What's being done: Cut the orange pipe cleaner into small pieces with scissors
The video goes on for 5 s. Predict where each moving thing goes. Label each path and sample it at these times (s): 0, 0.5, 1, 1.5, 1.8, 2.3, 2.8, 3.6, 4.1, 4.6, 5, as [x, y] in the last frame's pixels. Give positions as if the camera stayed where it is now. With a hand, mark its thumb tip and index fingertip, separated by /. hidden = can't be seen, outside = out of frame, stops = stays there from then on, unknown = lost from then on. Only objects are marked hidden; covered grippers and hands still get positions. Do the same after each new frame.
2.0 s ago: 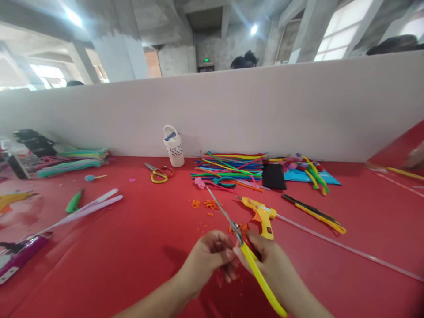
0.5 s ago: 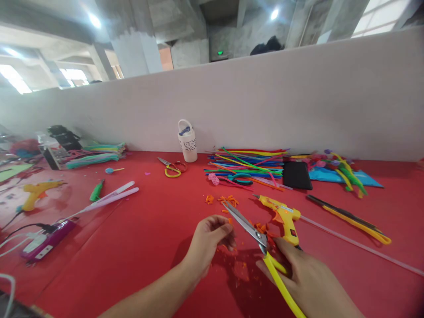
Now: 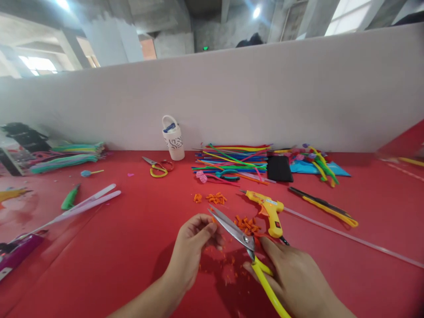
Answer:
short orange pipe cleaner piece: [214, 220] [209, 218] [208, 216] [208, 217] [207, 217] [206, 215] [217, 221] [243, 260] [222, 226] [210, 215] [206, 216]
left hand: [215, 223]/[215, 230] [210, 223]/[210, 226] [210, 222]/[211, 225] [209, 222]/[210, 224] [209, 221]/[211, 224] [208, 221]/[210, 223] [217, 225]/[217, 231] [241, 262]/[246, 268] [224, 231]/[223, 236] [211, 223]/[210, 227] [210, 223]/[209, 229]
right hand: [253, 257]/[264, 258] [253, 263]/[262, 262] [254, 262]/[261, 260] [257, 263]/[263, 264] [255, 261]/[261, 262] [255, 260]/[264, 262] [255, 255]/[261, 261] [250, 258]/[255, 260] [247, 259]/[265, 262] [249, 262]/[261, 260] [248, 262]/[255, 260]

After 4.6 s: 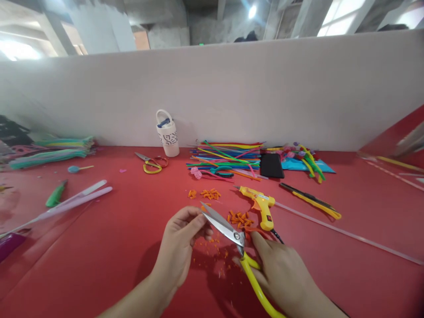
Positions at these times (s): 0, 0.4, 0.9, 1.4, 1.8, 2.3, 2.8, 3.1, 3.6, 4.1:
large scissors with yellow and red handles: [240, 241] [238, 243] [237, 243] [237, 243] [240, 241] [257, 230] [247, 241] [240, 238] [238, 241] [238, 241]
short orange pipe cleaner piece: [203, 209] [200, 210] [200, 209] [200, 209] [201, 208] [237, 245] [227, 236] [205, 211] [202, 210] [201, 210]
left hand: [205, 217]/[204, 221] [204, 217]/[202, 222] [203, 216]/[203, 219] [202, 215]/[203, 219] [203, 214]/[205, 220] [238, 247]/[240, 258] [229, 240]/[226, 244] [208, 217]/[206, 222] [204, 216]/[203, 223] [204, 215]/[202, 221]
right hand: [241, 254]/[252, 252] [240, 254]/[247, 252] [242, 256]/[248, 254] [240, 253]/[249, 255] [239, 254]/[253, 256] [240, 243]/[242, 246] [242, 248]/[254, 257] [241, 251]/[253, 252] [245, 254]/[250, 251] [245, 253]/[250, 253]

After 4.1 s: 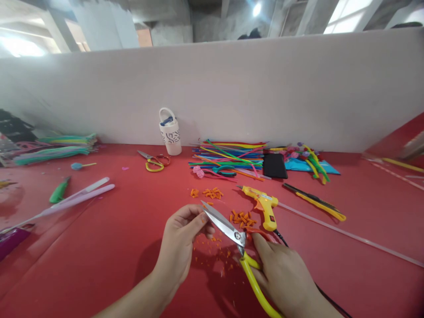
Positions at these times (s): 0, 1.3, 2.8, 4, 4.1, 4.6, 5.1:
large scissors with yellow and red handles: [240, 241] [250, 236] [241, 241] [249, 240] [256, 238] [260, 236] [254, 238]
short orange pipe cleaner piece: [204, 208] [209, 209] [206, 210] [216, 217] [223, 222] [246, 257] [226, 226]
left hand: [207, 214]/[206, 220] [210, 214]/[211, 219] [209, 214]/[210, 218] [215, 219]/[215, 223] [222, 225]/[221, 230] [245, 255]/[248, 265] [228, 231]/[226, 234]
right hand: [247, 253]/[253, 253] [245, 242]/[252, 249] [238, 255]/[251, 251] [242, 251]/[260, 259] [246, 246]/[255, 258] [248, 247]/[251, 257] [247, 252]/[263, 256]

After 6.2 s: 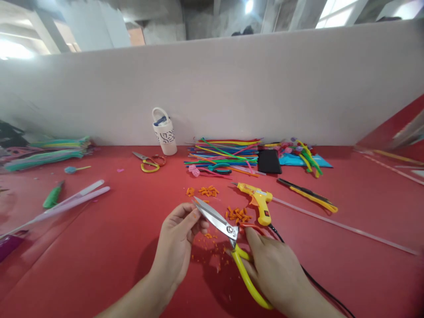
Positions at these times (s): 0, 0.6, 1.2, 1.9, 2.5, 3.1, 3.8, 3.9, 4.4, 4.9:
large scissors with yellow and red handles: [233, 235] [232, 235] [236, 235] [242, 239] [256, 201] [250, 210] [241, 231] [242, 230] [251, 240] [245, 243]
short orange pipe cleaner piece: [197, 206] [195, 205] [198, 204] [239, 250] hidden hidden hidden hidden hidden hidden
short orange pipe cleaner piece: hidden hidden hidden hidden hidden hidden [205, 213] [209, 215] [238, 253] [236, 250]
left hand: [198, 211]/[198, 215] [198, 211]/[197, 217] [200, 211]/[199, 216] [231, 252]/[240, 258] [200, 222]/[209, 224] [205, 205]/[210, 206] [205, 215]/[203, 215] [209, 221]/[207, 215] [238, 256]/[230, 245] [227, 247]/[234, 259]
right hand: [241, 247]/[246, 248] [241, 248]/[246, 247] [232, 249]/[249, 250] [245, 254]/[256, 258] [263, 214]/[265, 219] [263, 225]/[262, 225] [237, 242]/[252, 246] [239, 240]/[252, 244] [243, 255]/[247, 257] [242, 257]/[250, 257]

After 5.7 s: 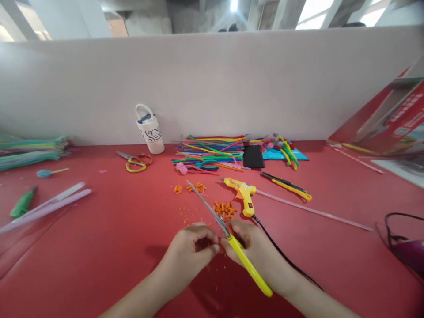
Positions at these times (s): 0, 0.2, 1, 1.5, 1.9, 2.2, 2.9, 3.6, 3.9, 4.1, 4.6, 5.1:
large scissors with yellow and red handles: [227, 233] [229, 232] [221, 232] [222, 232] [221, 232] [221, 232] [221, 232] [236, 219] [234, 222] [232, 225] [219, 228] [219, 232]
short orange pipe cleaner piece: [221, 245] [219, 243] [182, 205] [181, 204] [180, 204] [180, 204] [179, 203] [222, 246] [221, 245] [221, 244] [187, 208] [182, 203]
left hand: [215, 248]/[220, 251] [216, 244]/[217, 247] [183, 211]/[183, 212] [182, 211]/[183, 213] [182, 211]/[182, 212] [182, 210]/[183, 212] [182, 209]/[183, 210] [222, 248]/[225, 254] [220, 245]/[223, 251] [221, 249]/[221, 249] [190, 214]/[188, 217] [183, 210]/[183, 213]
right hand: [226, 247]/[234, 246] [225, 244]/[236, 244] [218, 245]/[228, 238] [223, 244]/[230, 239] [224, 244]/[230, 241] [225, 246]/[230, 241] [223, 243]/[231, 245] [223, 238]/[224, 243] [222, 239]/[228, 246] [221, 238]/[231, 246] [217, 245]/[233, 242] [216, 243]/[229, 241]

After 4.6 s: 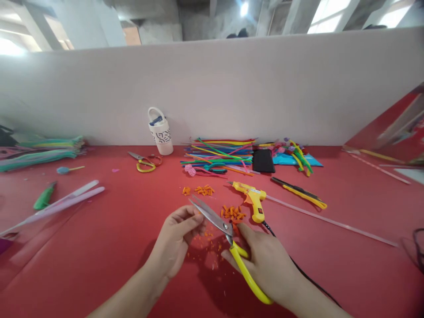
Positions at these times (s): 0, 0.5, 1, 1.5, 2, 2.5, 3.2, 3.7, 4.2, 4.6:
large scissors with yellow and red handles: [229, 232] [228, 236] [228, 236] [228, 237] [236, 233] [246, 229] [229, 235] stops
short orange pipe cleaner piece: [198, 210] [193, 205] [191, 206] [190, 205] [201, 211] [232, 246] [197, 208] [194, 206] stops
left hand: [201, 217]/[199, 219] [194, 212]/[193, 215] [195, 212]/[195, 214] [195, 212]/[195, 214] [203, 218]/[202, 219] [232, 248]/[233, 253] [198, 213]/[200, 215] [195, 211]/[196, 214] stops

